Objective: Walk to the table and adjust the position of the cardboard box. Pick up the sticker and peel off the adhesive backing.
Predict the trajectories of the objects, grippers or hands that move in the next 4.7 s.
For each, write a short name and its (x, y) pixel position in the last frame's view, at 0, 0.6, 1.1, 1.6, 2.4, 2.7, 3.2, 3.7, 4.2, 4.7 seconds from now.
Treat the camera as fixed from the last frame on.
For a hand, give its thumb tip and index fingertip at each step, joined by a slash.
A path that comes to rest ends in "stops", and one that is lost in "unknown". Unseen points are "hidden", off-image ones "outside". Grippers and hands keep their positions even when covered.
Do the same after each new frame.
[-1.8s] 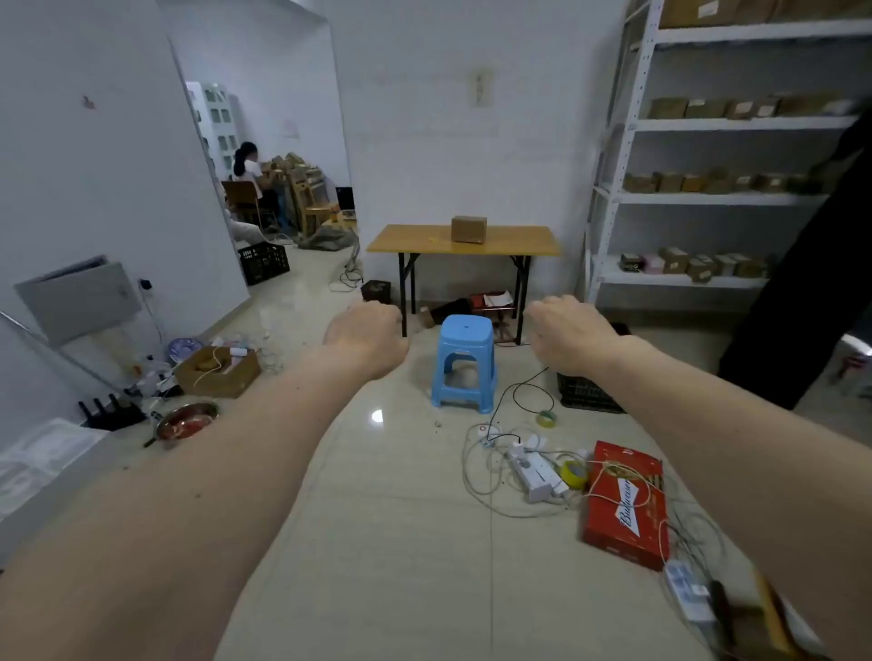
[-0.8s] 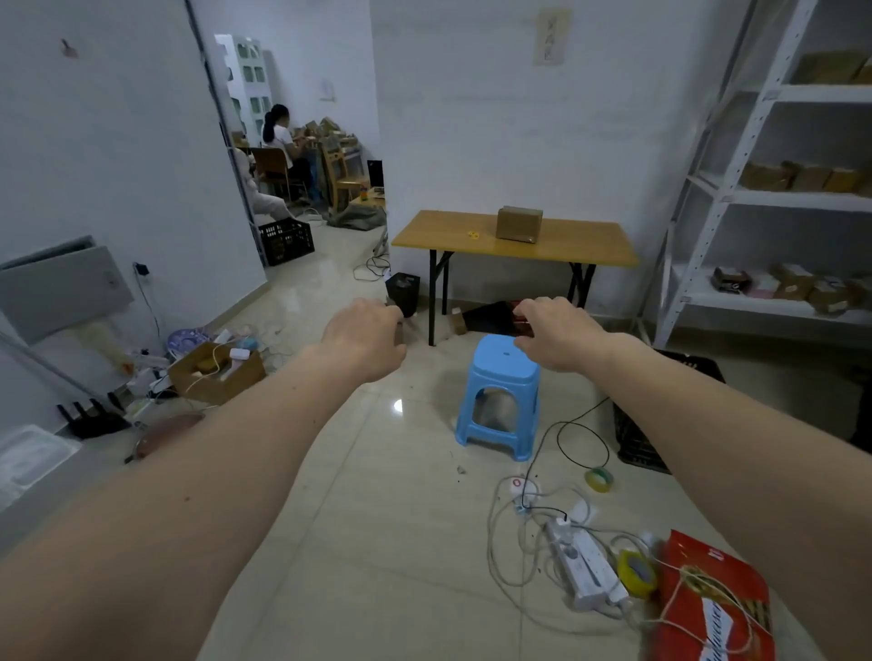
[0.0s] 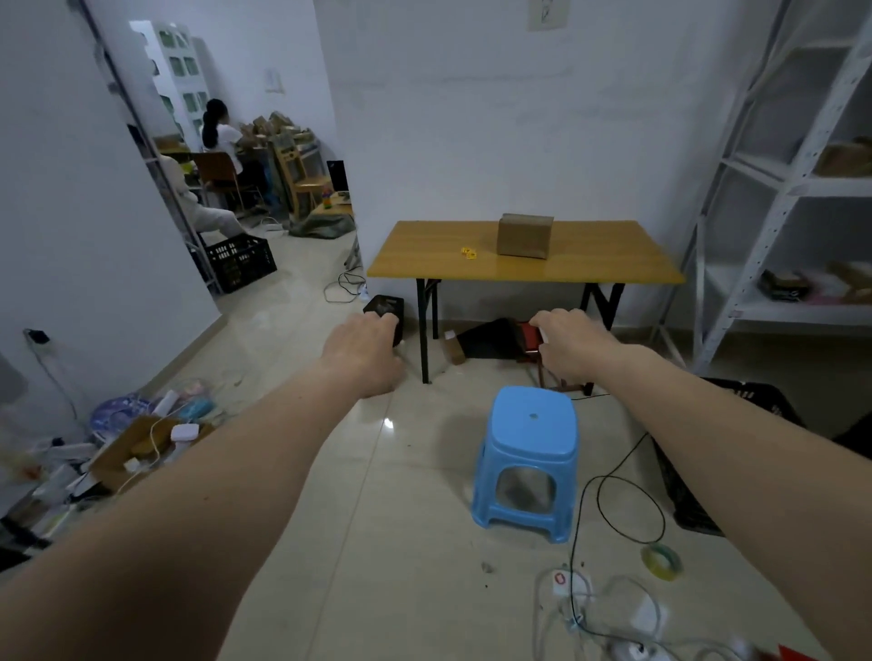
left hand: (396, 352)/(390, 325) (422, 250)/(419, 234) (405, 213)/(406, 200) (440, 192)/(442, 184) (501, 185)/(506, 181) (515, 183)/(521, 178) (526, 199)/(527, 194) (513, 214)/(513, 207) (489, 263)/(487, 258) (472, 258)/(468, 254)
right hand: (552, 343)/(537, 325) (522, 251)/(511, 241) (471, 217)/(470, 209) (488, 199)/(486, 189) (530, 194)/(531, 188) (543, 190)/(543, 185) (545, 200)/(541, 199) (528, 211)/(525, 208) (506, 255)/(504, 251) (486, 258)/(483, 252)

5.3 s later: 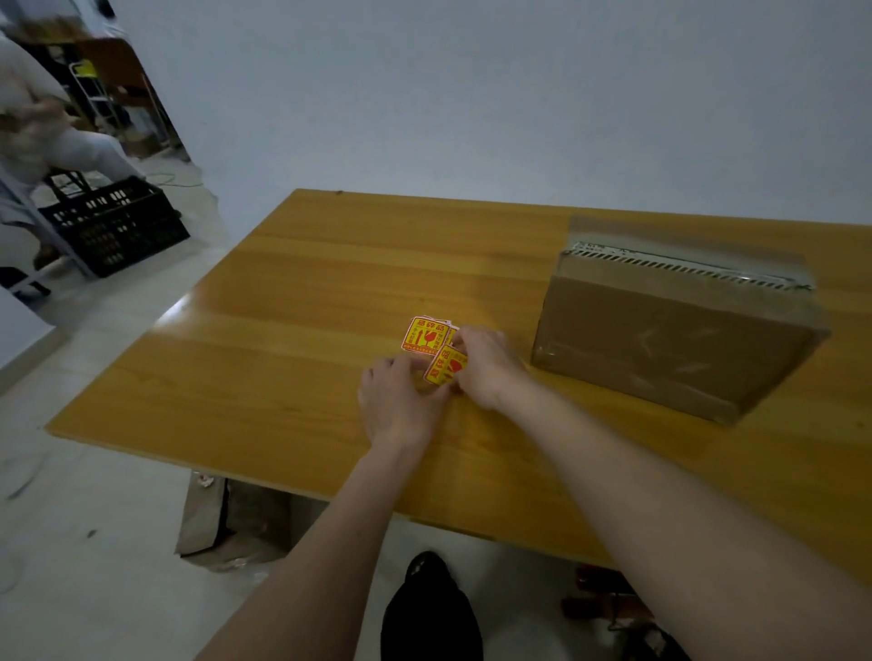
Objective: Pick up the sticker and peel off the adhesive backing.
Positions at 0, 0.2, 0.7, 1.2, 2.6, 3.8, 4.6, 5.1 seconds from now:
yellow and red fragile sticker: (447, 364) (469, 381) (601, 436) (607, 436) (599, 467) (615, 470) stops
left hand: (448, 379)/(426, 362) (459, 394)/(453, 385) (589, 466)/(597, 456) (613, 480)/(599, 413) (615, 462)/(630, 464) (619, 463)/(637, 462) stops
right hand: (456, 371)/(454, 339) (474, 389)/(471, 372) (597, 445)/(618, 476) (631, 449)/(632, 473) (631, 453)/(620, 450) (628, 460)/(626, 456) stops

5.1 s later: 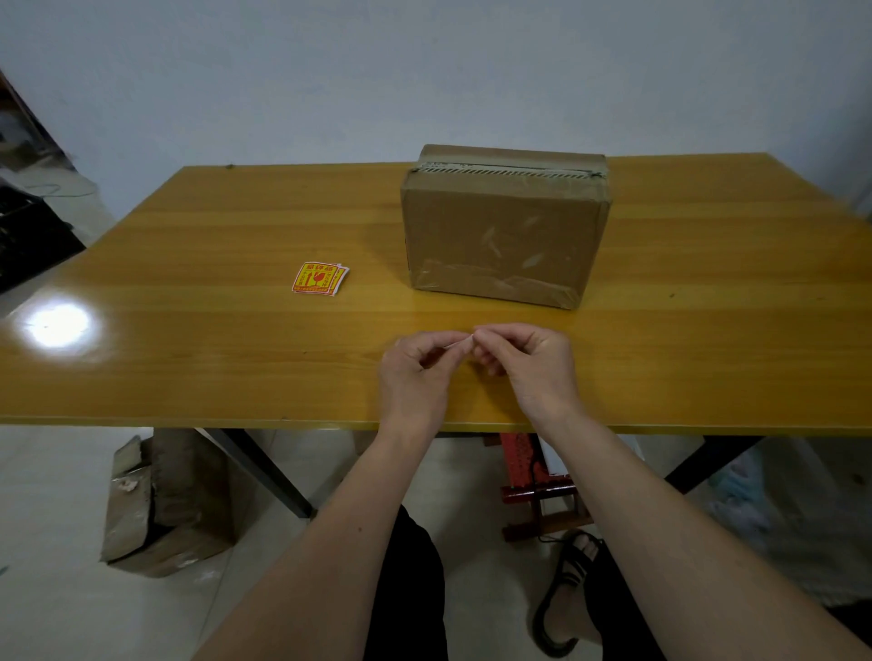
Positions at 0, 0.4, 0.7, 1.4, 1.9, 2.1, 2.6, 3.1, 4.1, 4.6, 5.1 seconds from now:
yellow and red fragile sticker: (466, 342) (463, 343) (472, 345) (493, 384) (495, 383) (495, 383) (503, 381) (501, 383) (511, 384) (518, 366) (486, 362)
left hand: (475, 338)/(478, 328) (470, 337)/(471, 326) (485, 340)/(487, 333) (513, 374)/(521, 364) (505, 374)/(521, 360) (501, 375)/(518, 364) (497, 377)/(516, 362) (485, 383)/(506, 370) (519, 387)/(529, 373) (499, 379)/(511, 384) (468, 364)/(477, 368)
right hand: (478, 334)/(471, 331) (475, 331)/(474, 329) (488, 332)/(481, 326) (523, 369)/(525, 372) (518, 369)/(520, 378) (512, 374)/(515, 382) (507, 380)/(509, 386) (506, 384)/(520, 392) (512, 379)/(520, 394) (503, 388)/(506, 399) (524, 374)/(519, 379)

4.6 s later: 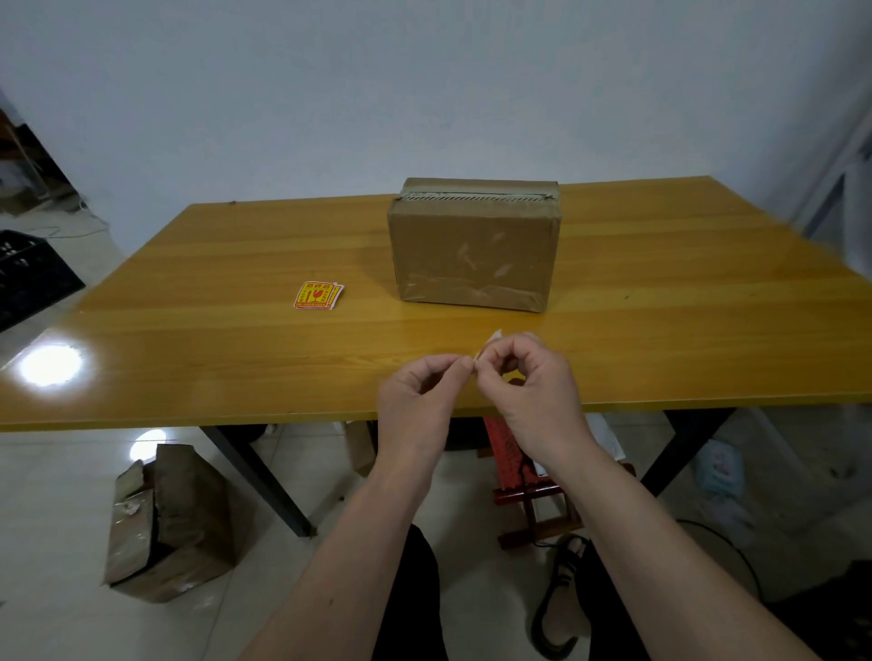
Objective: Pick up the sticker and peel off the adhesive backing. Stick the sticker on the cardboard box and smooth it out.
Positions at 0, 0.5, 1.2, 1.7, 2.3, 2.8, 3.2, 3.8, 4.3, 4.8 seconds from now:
yellow and red fragile sticker: (485, 348) (460, 349) (416, 333) (361, 327) (343, 318) (401, 303) (428, 304) (439, 321) (438, 311) (441, 318)
white sticker backing paper: (490, 343) (481, 349) (457, 332) (441, 330) (377, 340) stops
left hand: (471, 360)/(480, 362) (446, 352)/(453, 354) (392, 339)/(390, 344) (338, 336)/(338, 343) (317, 328)/(314, 334) (380, 321)/(389, 326) (405, 324)/(411, 328) (425, 325)/(427, 321) (452, 341)/(448, 339) (419, 304)/(419, 293)
right hand: (475, 367)/(477, 374) (492, 356)/(488, 360) (485, 347)/(482, 350) (443, 340)/(446, 342) (399, 338)/(381, 326) (436, 318)/(433, 328) (439, 318)/(444, 329) (438, 297)/(447, 339) (450, 309)/(453, 326) (454, 320)/(454, 336)

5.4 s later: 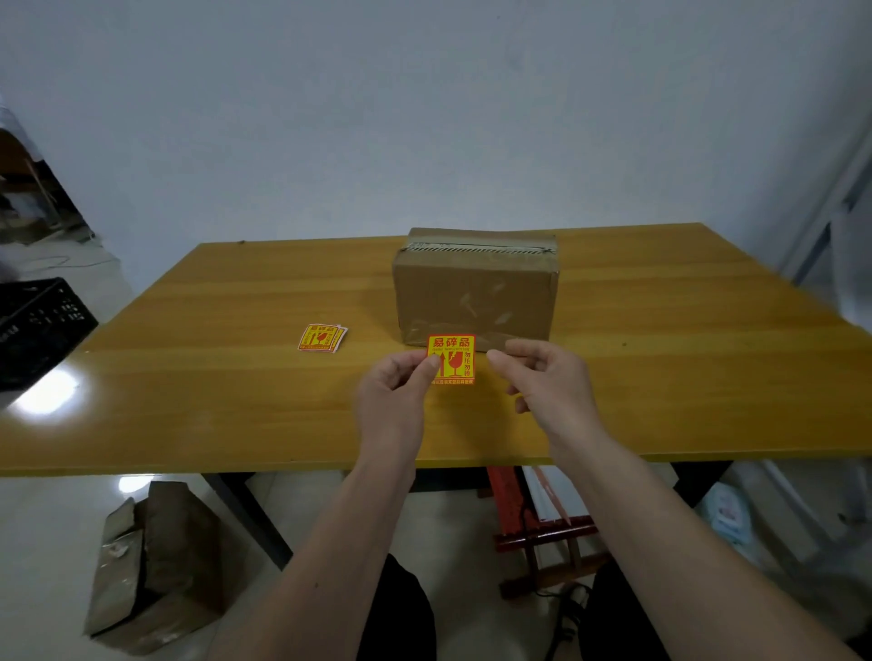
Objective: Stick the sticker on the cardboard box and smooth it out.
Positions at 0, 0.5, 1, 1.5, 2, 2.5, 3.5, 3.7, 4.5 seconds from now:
yellow and red fragile sticker: (451, 360) (487, 334) (514, 315) (517, 306) (517, 303) stops
left hand: (437, 353)/(437, 348) (466, 338)/(470, 328) (465, 327)/(452, 287) (469, 302)/(483, 258) (486, 300)/(487, 257) (500, 290)/(491, 256) (506, 293)/(496, 252) (506, 303)/(496, 255) (500, 306)/(494, 254)
right hand: (488, 349)/(497, 341) (501, 335)/(502, 338) (529, 318)/(532, 320) (533, 313)/(533, 313) (533, 308)/(535, 308) (535, 307)/(536, 308) (532, 302)/(571, 294) (513, 289)/(556, 274) (514, 304)/(556, 278)

